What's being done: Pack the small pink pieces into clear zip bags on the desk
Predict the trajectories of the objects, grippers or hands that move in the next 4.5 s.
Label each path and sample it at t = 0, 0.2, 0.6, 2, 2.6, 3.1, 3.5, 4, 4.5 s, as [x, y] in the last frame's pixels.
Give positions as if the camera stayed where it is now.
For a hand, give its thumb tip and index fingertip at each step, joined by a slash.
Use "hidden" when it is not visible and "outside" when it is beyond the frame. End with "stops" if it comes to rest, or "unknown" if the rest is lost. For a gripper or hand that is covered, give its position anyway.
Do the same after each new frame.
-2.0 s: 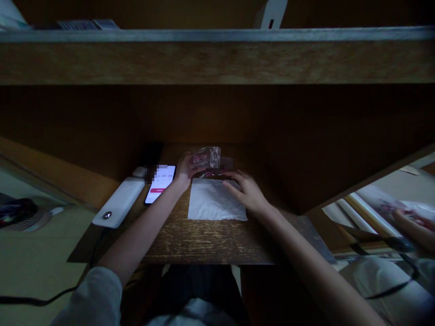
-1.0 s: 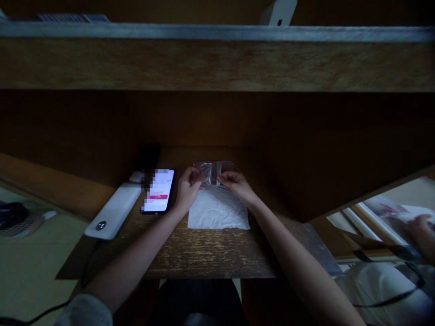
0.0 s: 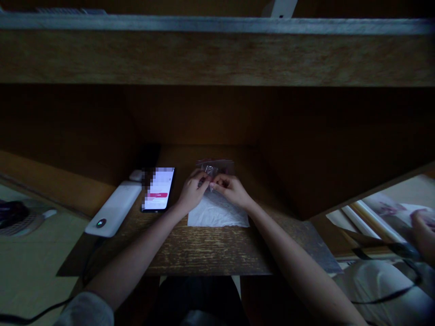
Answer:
left hand: [209, 179]/[211, 183] [207, 179]/[208, 180] [206, 177]/[207, 179] [209, 178]/[199, 161] [204, 178]/[208, 175] [208, 181]/[210, 173] [206, 180]/[210, 177] [201, 178]/[203, 174] [195, 181]/[198, 183]
right hand: [211, 184]/[215, 190] [212, 182]/[216, 188] [222, 177]/[222, 176] [226, 167]/[217, 170] [225, 168]/[218, 173] [224, 171]/[221, 175] [222, 171]/[220, 177] [221, 171]/[221, 179] [219, 171]/[222, 181]

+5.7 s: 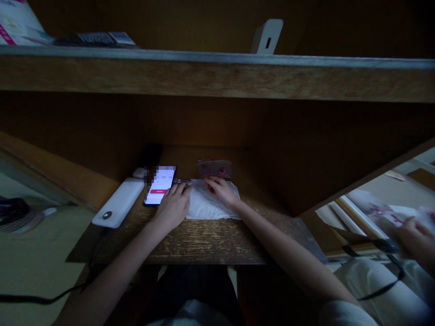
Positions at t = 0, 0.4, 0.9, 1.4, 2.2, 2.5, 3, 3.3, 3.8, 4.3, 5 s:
small clear zip bag: [205, 168] [205, 168] [205, 168] [208, 168] [212, 168] [208, 161] [208, 171] [210, 174] [208, 175] [211, 184] [212, 186]
left hand: [190, 197]/[194, 188] [200, 201]/[198, 185] [200, 202]/[196, 184] [215, 177]/[216, 170] [217, 165]/[218, 166] [195, 160]/[196, 161] [201, 173]/[192, 166] [205, 175]/[197, 168] [215, 181]/[213, 185] [215, 181]/[216, 185] [209, 183]/[210, 186]
right hand: [205, 178]/[210, 190] [213, 192]/[214, 195] [214, 193]/[214, 192] [219, 188]/[219, 187] [222, 186]/[222, 188] [226, 173]/[222, 172] [220, 174]/[220, 179] [219, 177]/[220, 181] [213, 185]/[216, 190] stops

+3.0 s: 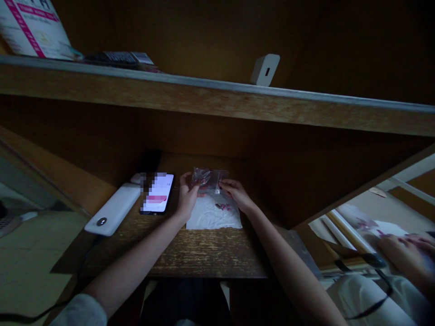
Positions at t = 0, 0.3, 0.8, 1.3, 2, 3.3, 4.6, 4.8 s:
small clear zip bag: [207, 179] [209, 183] [208, 184] [210, 193] [210, 195] [213, 185] [216, 188] [216, 188]
left hand: [201, 181]/[192, 173] [204, 184]/[197, 176] [214, 190]/[212, 194] [214, 190]/[215, 193] [207, 191]/[208, 195] [208, 184]/[206, 174] [209, 188]/[212, 188] [209, 188]/[212, 188]
right hand: [219, 183]/[218, 188] [218, 186]/[218, 190] [212, 194]/[214, 199] [212, 196]/[214, 199] [214, 194]/[215, 200] [219, 185]/[216, 187] [222, 183]/[222, 188] [222, 183]/[222, 187]

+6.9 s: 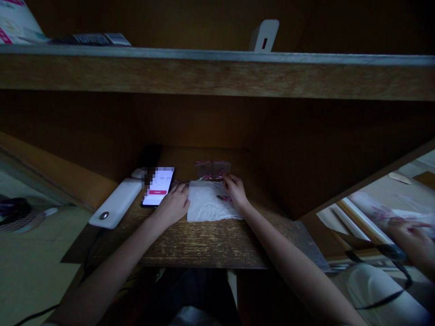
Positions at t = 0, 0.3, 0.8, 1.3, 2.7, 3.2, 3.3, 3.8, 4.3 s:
small clear zip bag: [204, 168] [204, 168] [204, 168] [204, 168] [212, 172] [211, 175] [209, 176] [209, 179] [213, 181]
left hand: [186, 197]/[191, 191] [196, 199]/[192, 193] [197, 192]/[191, 187] [206, 179]/[207, 175] [202, 165]/[202, 168] [216, 177]/[216, 173] [217, 178]/[216, 175] [212, 181]/[213, 183] [209, 180]/[208, 182]
right hand: [223, 173]/[226, 185] [223, 173]/[225, 186] [221, 174]/[223, 186] [221, 174]/[221, 183] [225, 172]/[227, 179] [218, 180]/[219, 185] stops

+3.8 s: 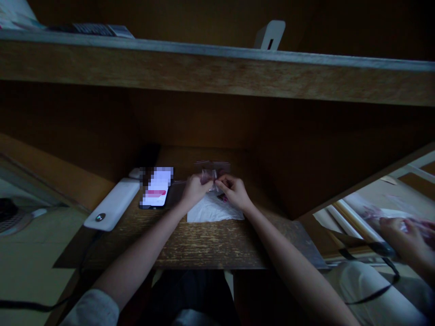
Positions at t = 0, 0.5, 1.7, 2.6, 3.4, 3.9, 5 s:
small clear zip bag: [209, 179] [214, 181] [216, 176] [220, 176] [222, 175] [221, 174] [215, 188]
left hand: [212, 181]/[213, 183] [209, 180]/[208, 183] [205, 167]/[207, 171] [213, 177]/[214, 172] [220, 186]/[219, 171] [216, 181]/[217, 170] [210, 173]/[207, 169]
right hand: [216, 182]/[218, 187] [219, 182]/[219, 186] [225, 172]/[224, 177] [232, 170]/[227, 174] [233, 169]/[231, 174] [232, 172]/[232, 175] unknown

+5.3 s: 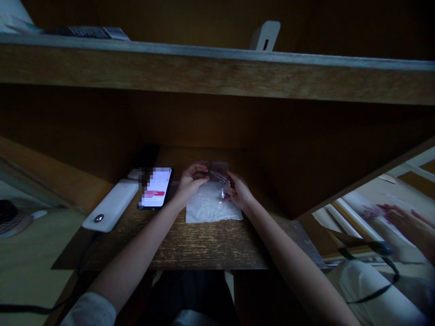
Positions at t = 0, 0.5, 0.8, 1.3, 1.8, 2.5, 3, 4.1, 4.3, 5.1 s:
small clear zip bag: [215, 185] [179, 191] [180, 191] [211, 183] [212, 185] [210, 186] [211, 185] [209, 197] [212, 195] [190, 192]
left hand: [208, 179]/[206, 170] [173, 185]/[177, 178] [177, 184]/[181, 177] [203, 179]/[202, 167] [206, 180]/[206, 168] [205, 179]/[203, 167] [209, 179]/[204, 169] [212, 182]/[210, 169] [213, 182]/[211, 170] [182, 194]/[187, 190]
right hand: [226, 171]/[226, 178] [234, 168]/[235, 179] [233, 168]/[233, 180] [224, 173]/[222, 184] [223, 172]/[220, 183] [218, 180]/[218, 181] [217, 182]/[219, 184] [217, 182]/[219, 193] [219, 178]/[218, 186] [212, 185]/[215, 193]

